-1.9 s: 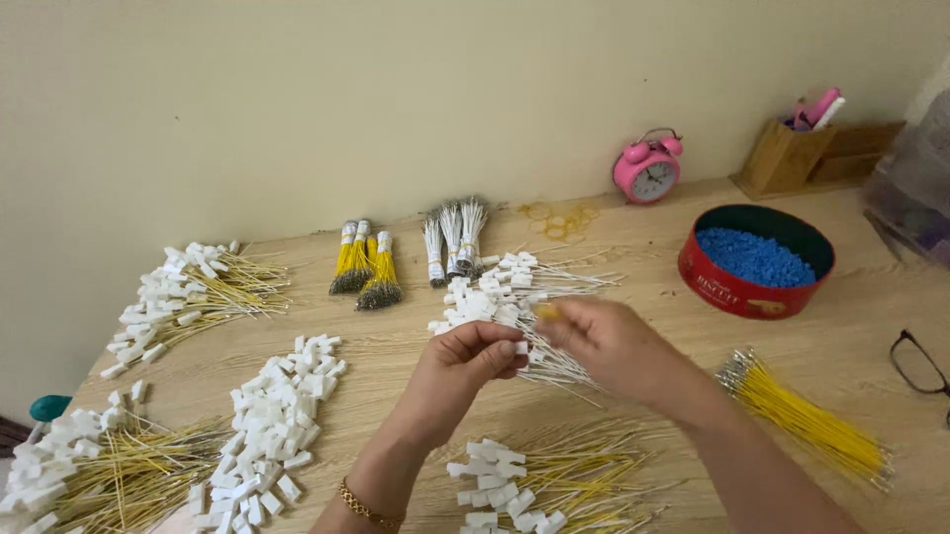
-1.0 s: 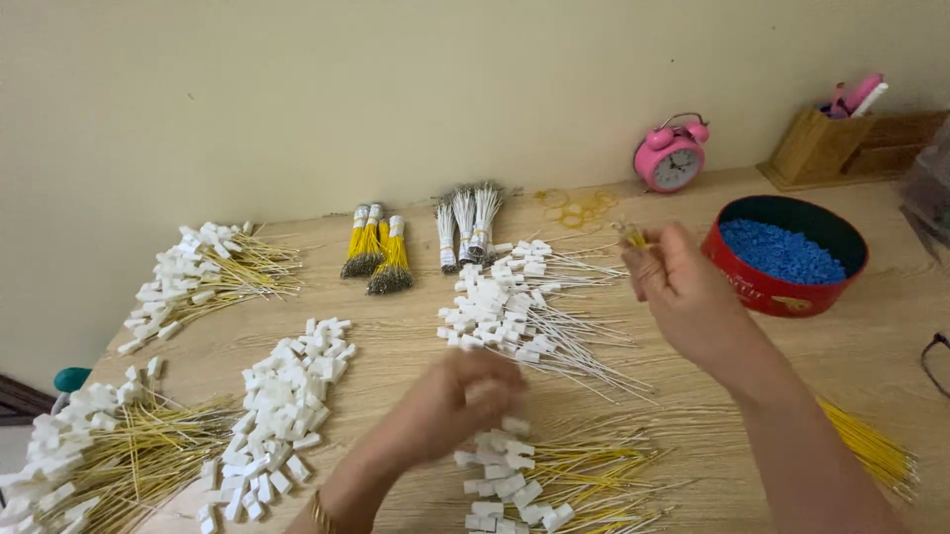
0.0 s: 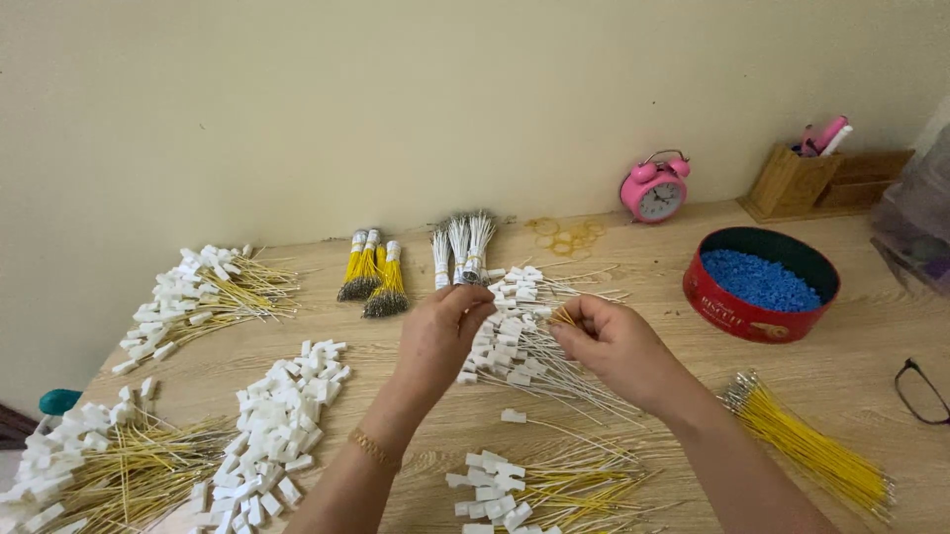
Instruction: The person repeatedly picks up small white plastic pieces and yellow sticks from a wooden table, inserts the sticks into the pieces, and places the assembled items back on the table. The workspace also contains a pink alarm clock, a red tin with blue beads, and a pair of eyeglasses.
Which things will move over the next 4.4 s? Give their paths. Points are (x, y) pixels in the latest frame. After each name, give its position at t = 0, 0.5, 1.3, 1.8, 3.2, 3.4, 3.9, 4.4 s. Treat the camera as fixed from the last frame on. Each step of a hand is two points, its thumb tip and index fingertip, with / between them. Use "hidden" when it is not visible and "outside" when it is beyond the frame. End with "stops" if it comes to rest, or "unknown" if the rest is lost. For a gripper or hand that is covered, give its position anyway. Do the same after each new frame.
small bunch of yellow wires: (561, 316) (560, 331) (558, 334) (556, 331) (603, 287) (586, 307) (573, 311) (559, 325)
white plastic connector with wire: (488, 307) (510, 343) (504, 343) (507, 345) (512, 456) stops
white plastic connector with wire: hidden hidden hidden hidden hidden hidden (494, 303) (521, 335)
left hand: (493, 308)/(489, 300) (517, 345)/(522, 346) (510, 351)/(514, 331) (514, 351)/(519, 334) (499, 362)/(507, 353) (495, 320)/(494, 302) (502, 314)/(495, 302) (516, 342)/(517, 335)
right hand: (556, 328)/(554, 334) (541, 344)/(539, 340) (541, 347)/(545, 350) (544, 349)/(549, 352) (596, 297)/(596, 300) (573, 319)/(569, 319) (561, 325)/(559, 333) (538, 342)/(540, 340)

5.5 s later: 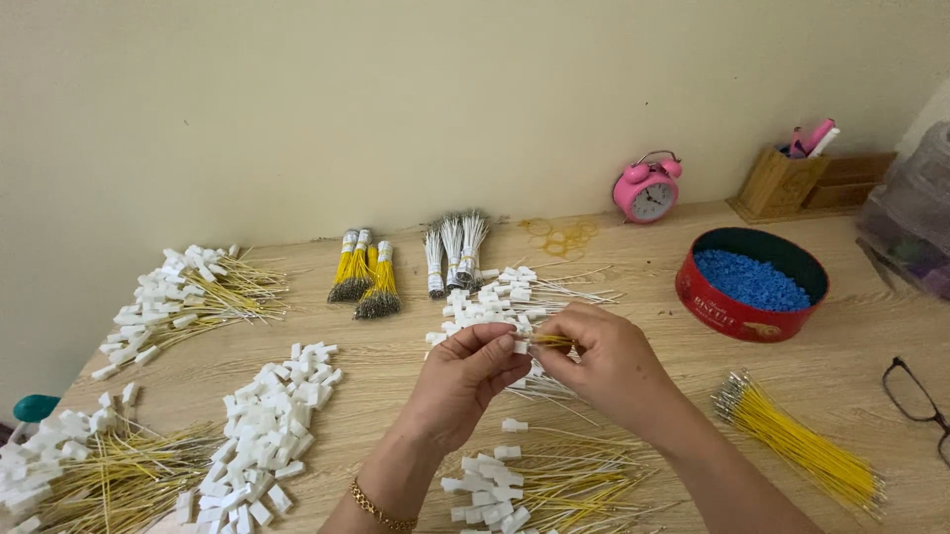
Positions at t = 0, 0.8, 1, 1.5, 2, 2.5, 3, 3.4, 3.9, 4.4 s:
small bunch of yellow wires: (552, 341) (565, 309) (590, 282) (580, 311) (581, 312) (572, 318) (574, 321) (573, 322) (573, 325) (562, 324)
white plastic connector with wire: (521, 344) (525, 359) (524, 430) (522, 444) stops
left hand: (504, 341)/(511, 335) (519, 358)/(524, 355) (523, 421)/(527, 415) (499, 327)/(499, 316) (509, 331)/(511, 324) (526, 362)/(518, 356) (536, 368)/(533, 358) (541, 372)/(548, 363) (516, 329)/(519, 310) (498, 325)/(517, 338)
right hand: (538, 352)/(546, 347) (563, 323)/(560, 329) (584, 289)/(584, 303) (562, 323)/(562, 316) (560, 325)/(563, 325) (553, 329)/(558, 333) (552, 330)/(553, 334) (554, 333)/(556, 338) (553, 334)/(549, 333) (547, 341)/(548, 333)

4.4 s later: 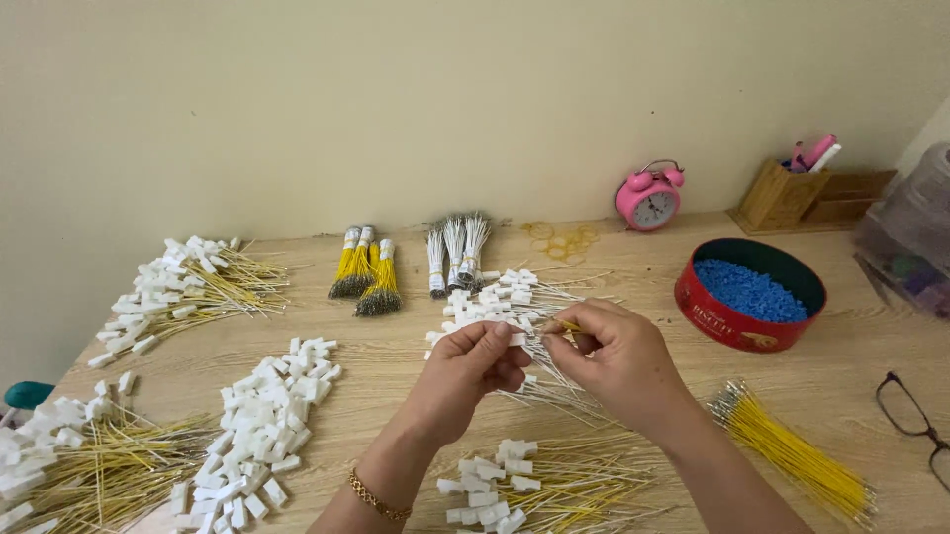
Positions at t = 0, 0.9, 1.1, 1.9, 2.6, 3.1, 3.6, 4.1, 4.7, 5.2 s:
small bunch of yellow wires: (566, 328) (558, 338) (560, 328) (546, 328) (576, 320) (574, 326) (558, 335) (562, 340) (568, 343) (569, 337)
white plastic connector with wire: hidden hidden hidden hidden hidden (529, 358) (513, 342) (513, 344) stops
left hand: (500, 327)/(519, 341) (499, 330)/(520, 345) (500, 329)/(521, 342) (502, 326)/(518, 339) (528, 373)/(522, 370) (526, 369)/(530, 360) (509, 348)/(512, 330) stops
right hand: (550, 344)/(551, 337) (544, 352)/(542, 342) (547, 347)/(548, 344) (545, 340)/(545, 340) (560, 325)/(559, 321) (556, 334)/(557, 330) (542, 346)/(548, 339) stops

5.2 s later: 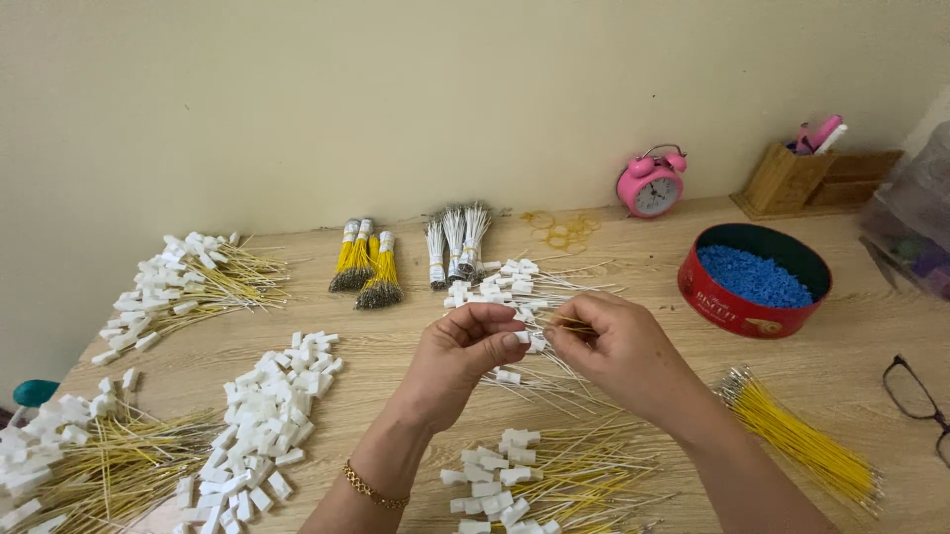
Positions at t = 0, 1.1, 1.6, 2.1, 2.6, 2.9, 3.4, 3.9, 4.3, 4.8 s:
small bunch of yellow wires: (572, 325) (569, 330) (556, 333) (591, 287) (571, 309) (556, 324) (567, 319) (563, 332) (561, 334) (556, 339)
white plastic connector with wire: (521, 337) (522, 339) (525, 340) (531, 435) stops
white plastic connector with wire: hidden hidden hidden hidden hidden hidden (508, 324) (508, 332) (514, 333) (521, 338)
left hand: (511, 337)/(511, 317) (512, 341)/(512, 325) (515, 345)/(513, 336) (510, 440)/(512, 424) (517, 378)/(515, 372) (514, 373)/(516, 366) (505, 330)/(509, 322) (496, 326)/(511, 320) (501, 328)/(515, 325) (504, 332)/(517, 330)
right hand: (550, 338)/(555, 339) (550, 343)/(555, 340) (541, 340)/(546, 339) (579, 298)/(574, 302) (560, 317)/(560, 316) (546, 336)/(546, 336) (546, 330)/(547, 328) (541, 338)/(543, 334) (539, 342)/(545, 346) (537, 349)/(541, 346)

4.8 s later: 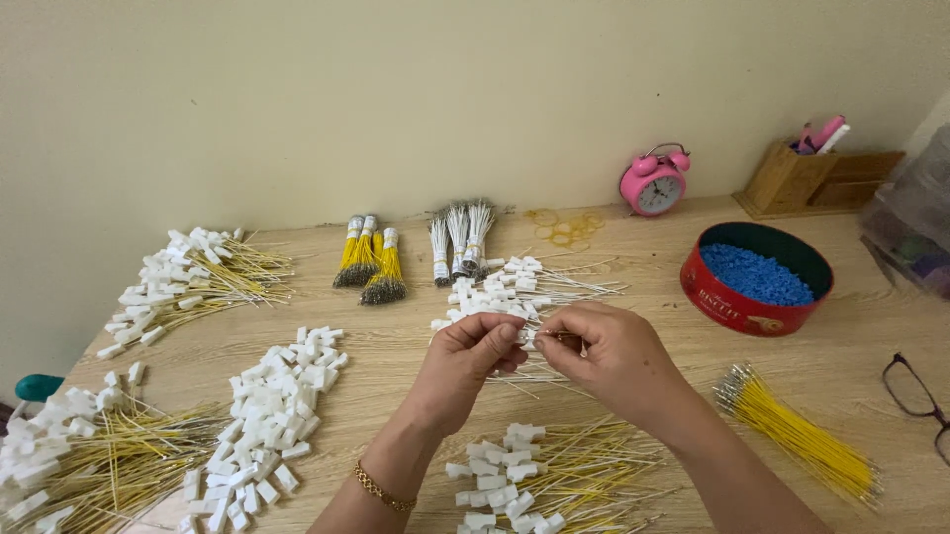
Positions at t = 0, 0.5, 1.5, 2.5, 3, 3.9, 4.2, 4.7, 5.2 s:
small bunch of yellow wires: (561, 338) (560, 337) (544, 327) (570, 329) (559, 341) (551, 348) (546, 348) hidden hidden
white plastic connector with wire: hidden hidden hidden (488, 338) (525, 343) (521, 346) (522, 349) (545, 353) hidden
left hand: (508, 330)/(521, 329) (512, 332)/(525, 332) (501, 328)/(513, 332) (497, 350)/(496, 336) (504, 340)/(516, 332) (503, 337)/(518, 336) (505, 338)/(519, 340) (537, 374)/(545, 367) (513, 392)/(519, 376)
right hand: (541, 348)/(546, 345) (543, 347)/(550, 344) (544, 332)/(544, 333) (548, 339)/(542, 328) (551, 350)/(557, 340) (541, 355)/(551, 351) (539, 353)/(549, 348) (623, 330)/(621, 316) (780, 404)/(791, 393)

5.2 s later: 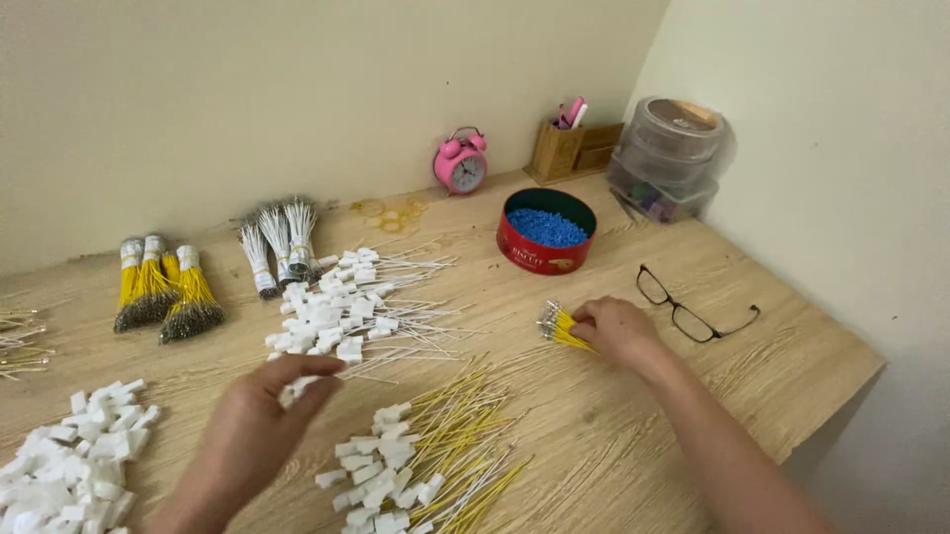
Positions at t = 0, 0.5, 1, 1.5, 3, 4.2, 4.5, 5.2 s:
small bunch of yellow wires: (566, 320) (580, 270) (489, 265) (382, 319) (383, 320) (409, 271) (400, 282) (393, 320)
white plastic connector with wire: hidden hidden hidden (272, 358) (342, 337) hidden hidden hidden
left hand: (344, 390)/(349, 372) (291, 362)/(289, 345) (270, 371)/(277, 354) (274, 374)/(275, 362) (325, 343)/(327, 330) (289, 399)/(292, 385) (283, 405)/(274, 385) (290, 405)/(283, 400)
right hand: (573, 329)/(579, 319) (595, 281)/(595, 282) (475, 282)/(478, 274) (363, 334)/(367, 334) (368, 338)/(367, 328) (401, 283)/(404, 282) (390, 298)/(392, 284) (374, 340)/(372, 334)

